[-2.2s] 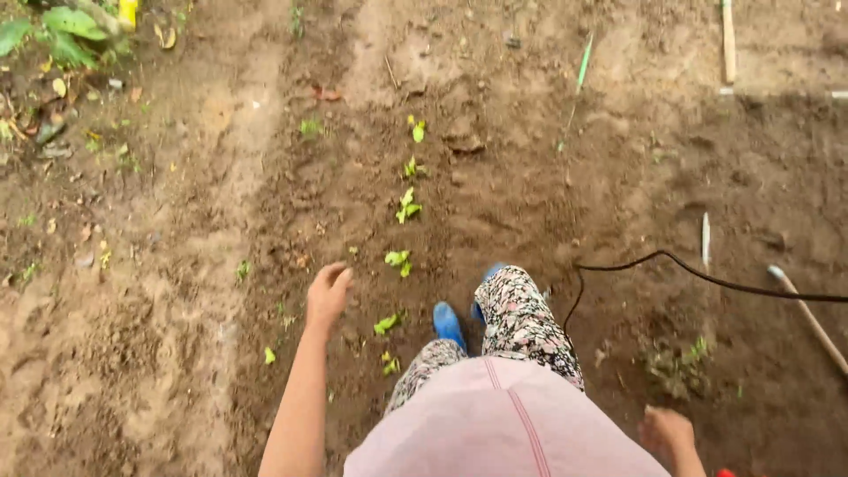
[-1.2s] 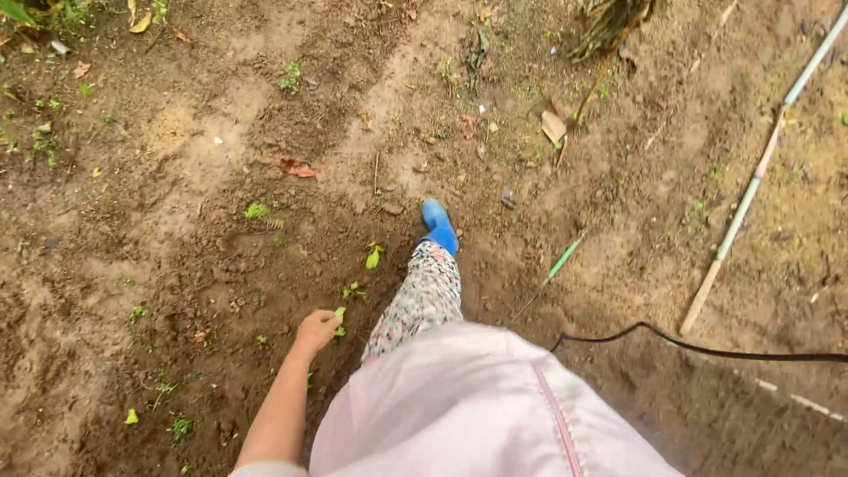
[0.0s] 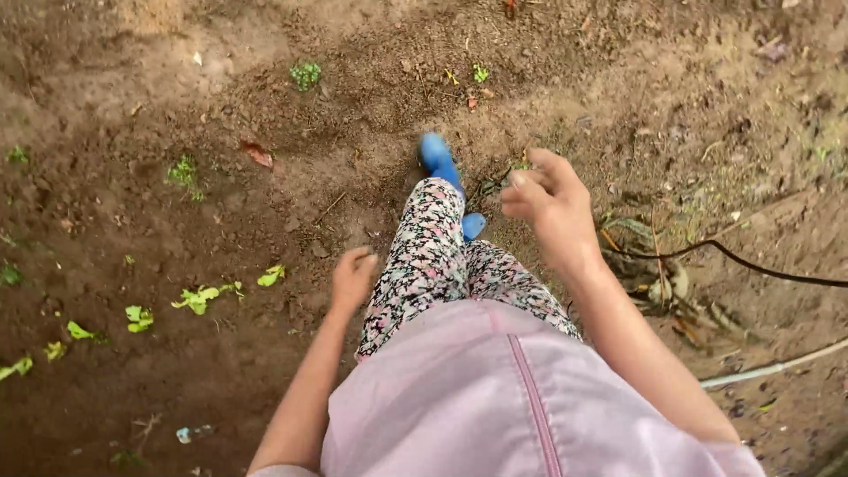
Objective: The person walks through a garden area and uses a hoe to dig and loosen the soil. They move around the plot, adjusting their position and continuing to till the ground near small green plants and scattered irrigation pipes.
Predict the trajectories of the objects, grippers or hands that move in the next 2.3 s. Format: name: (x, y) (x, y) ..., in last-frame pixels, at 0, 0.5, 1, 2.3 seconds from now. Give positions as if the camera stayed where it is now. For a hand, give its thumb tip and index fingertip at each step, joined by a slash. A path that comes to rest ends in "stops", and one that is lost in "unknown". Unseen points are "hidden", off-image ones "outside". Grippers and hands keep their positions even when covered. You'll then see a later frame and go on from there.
left hand: (375, 253)/(370, 247) (465, 138)/(463, 140) (499, 140)/(499, 141) (512, 127)/(513, 127)
right hand: (520, 178)/(530, 153) (479, 3)/(493, 6) outside (381, 53)/(392, 66)

